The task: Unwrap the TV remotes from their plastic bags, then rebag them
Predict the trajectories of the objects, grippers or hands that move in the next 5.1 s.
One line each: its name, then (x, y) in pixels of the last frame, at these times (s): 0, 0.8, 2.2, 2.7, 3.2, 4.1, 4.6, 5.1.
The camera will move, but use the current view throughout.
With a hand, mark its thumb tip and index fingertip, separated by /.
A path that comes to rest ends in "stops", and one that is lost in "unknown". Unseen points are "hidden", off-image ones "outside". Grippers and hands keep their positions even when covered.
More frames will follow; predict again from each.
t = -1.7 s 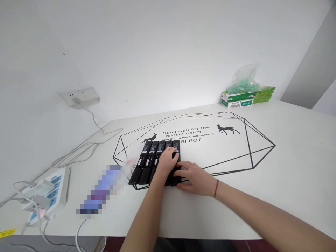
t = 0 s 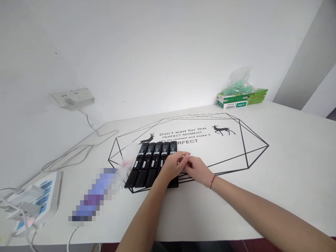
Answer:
black TV remote: (173, 148) (173, 148) (182, 153) (188, 155) (176, 149) (173, 148) (176, 150) (176, 148)
black battery cover: (174, 182) (174, 182) (188, 175) (193, 170) (192, 154) (184, 158) (181, 160) (181, 159)
left hand: (187, 157)/(191, 156) (169, 151)/(175, 147) (180, 161)/(177, 151) (181, 162)/(184, 158) (176, 146)/(179, 146) (174, 146)/(179, 145) unknown

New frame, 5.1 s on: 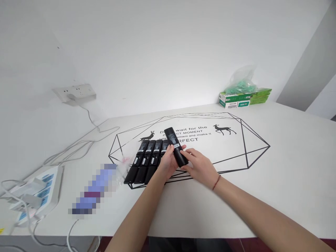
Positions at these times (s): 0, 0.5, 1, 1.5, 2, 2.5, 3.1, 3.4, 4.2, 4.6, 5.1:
black TV remote: (176, 146) (174, 145) (193, 147) (193, 147) (191, 143) (187, 148) (183, 151) (183, 152) (184, 150) stops
clear plastic bag: hidden hidden hidden (122, 166) (151, 130) (150, 136) (149, 137) (148, 137) (154, 134) (150, 135) (150, 134)
left hand: (174, 144)/(180, 144) (175, 143)/(177, 144) (157, 143)/(157, 137) (121, 164)/(120, 162) (153, 134)/(148, 134) (148, 136)/(147, 136) (150, 136)/(149, 135) (149, 136)/(147, 137) (160, 133)/(160, 132) (158, 134)/(157, 134) (157, 134)/(155, 134)
right hand: (184, 165)/(179, 154) (183, 166)/(180, 152) (189, 158)/(189, 155) (190, 158)/(191, 156) (193, 153)/(193, 152) (189, 158)/(190, 157) (188, 162)/(189, 161) (187, 164)/(188, 163) (187, 162)/(188, 161) stops

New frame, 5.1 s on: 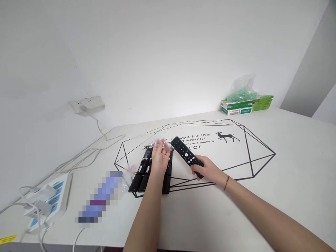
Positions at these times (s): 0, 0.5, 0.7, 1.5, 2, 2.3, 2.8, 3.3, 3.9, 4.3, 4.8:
black TV remote: (187, 156) (185, 158) (188, 156) (188, 156) (188, 159) (188, 155) (183, 150) (184, 145) (192, 140) (196, 136) (196, 132)
clear plastic bag: (154, 142) (153, 140) (156, 141) (154, 141) (155, 132) (161, 130) (174, 140) (182, 142) (192, 140) (196, 138) (196, 134)
left hand: (161, 142)/(159, 141) (165, 140)/(162, 141) (167, 141)/(163, 140) (169, 141)/(166, 140) (170, 141)/(167, 140) (176, 142)/(172, 141) (181, 143)/(181, 146) (187, 145)/(187, 148) (200, 153)/(197, 156) (201, 154)/(200, 154) (198, 156)/(199, 156)
right hand: (192, 169)/(193, 168) (192, 170)/(192, 169) (192, 168)/(192, 167) (194, 167)/(194, 167) (195, 169)/(195, 169) (195, 167)/(195, 167) (193, 157)/(190, 149) (193, 159)/(190, 145) (198, 155)/(190, 148) (196, 151)/(199, 142) (195, 154)/(194, 150)

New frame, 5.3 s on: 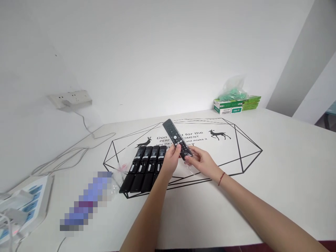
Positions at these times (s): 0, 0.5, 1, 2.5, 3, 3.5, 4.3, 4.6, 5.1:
black TV remote: (177, 139) (175, 142) (164, 150) (187, 155) (187, 154) (175, 144) (218, 131) (246, 131) (244, 133)
clear plastic bag: (178, 141) (176, 143) (165, 152) (187, 155) (187, 154) (175, 144) (218, 131) (246, 131) (244, 133)
left hand: (181, 144)/(184, 146) (178, 142)/(181, 147) (172, 143)/(170, 144) (189, 149)/(192, 160) (183, 146)/(192, 166) (173, 142)/(174, 141) (193, 157)/(191, 149) (194, 160)/(195, 157) (194, 160)/(196, 160)
right hand: (185, 158)/(182, 149) (187, 158)/(187, 157) (185, 163)/(177, 159) (182, 177)/(186, 157) (186, 177)/(185, 150) (183, 163)/(180, 159) (228, 136)/(225, 143) (255, 136)/(250, 140) (252, 133)/(249, 137)

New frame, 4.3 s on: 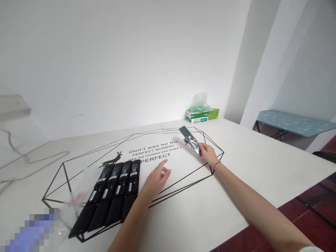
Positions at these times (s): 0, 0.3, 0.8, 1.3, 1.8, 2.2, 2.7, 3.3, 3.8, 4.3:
black TV remote: (191, 140) (212, 138) (211, 140) stops
clear plastic bag: (191, 140) (212, 138) (211, 140) stops
black TV remote: (134, 177) (134, 177) (134, 177) (134, 177) (134, 177) (136, 168) (151, 173) (153, 166) (153, 163) (155, 162)
black battery cover: (129, 206) (129, 206) (129, 206) (129, 206) (129, 206) (143, 205) (167, 193) (172, 185) (171, 171) (165, 170)
left hand: (169, 169)/(167, 161) (170, 172)/(171, 169) (170, 172)/(173, 171) (169, 172)/(167, 180) (134, 159)/(137, 165) (149, 172)/(150, 170) (155, 175)/(156, 166) (153, 177)/(151, 173) (153, 160)/(154, 160) (152, 162)/(160, 157)
right hand: (199, 144)/(197, 150) (219, 142)/(216, 145) (217, 140)/(215, 143) (195, 154)/(193, 153) (126, 229)/(126, 205) (141, 218)/(138, 196) (169, 204)/(165, 202) (175, 190)/(167, 187) (171, 176)/(168, 171) (164, 175)/(161, 166)

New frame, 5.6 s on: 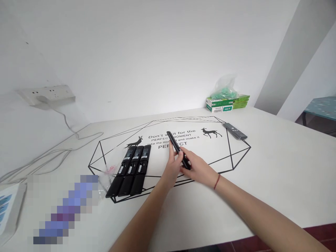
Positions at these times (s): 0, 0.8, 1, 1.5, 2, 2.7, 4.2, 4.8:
black TV remote: (178, 150) (185, 154) (185, 155) (188, 150) (184, 154) (178, 163) (178, 162) (168, 152)
clear plastic bag: hidden (111, 177) (109, 177) (149, 146) (150, 145) (141, 145) (146, 138) (148, 141)
left hand: (183, 150)/(173, 141) (114, 166)/(110, 164) (110, 170)/(108, 168) (149, 140)/(146, 140) (142, 142)/(143, 140) (134, 143)/(134, 143) (158, 140)/(155, 138) (159, 140)/(159, 140)
right hand: (182, 168)/(177, 150) (185, 165)/(186, 159) (186, 164)/(186, 159) (186, 157)/(188, 154) (183, 163)/(183, 160) (178, 172)/(179, 168) (181, 170)/(178, 163) (183, 162)/(180, 155)

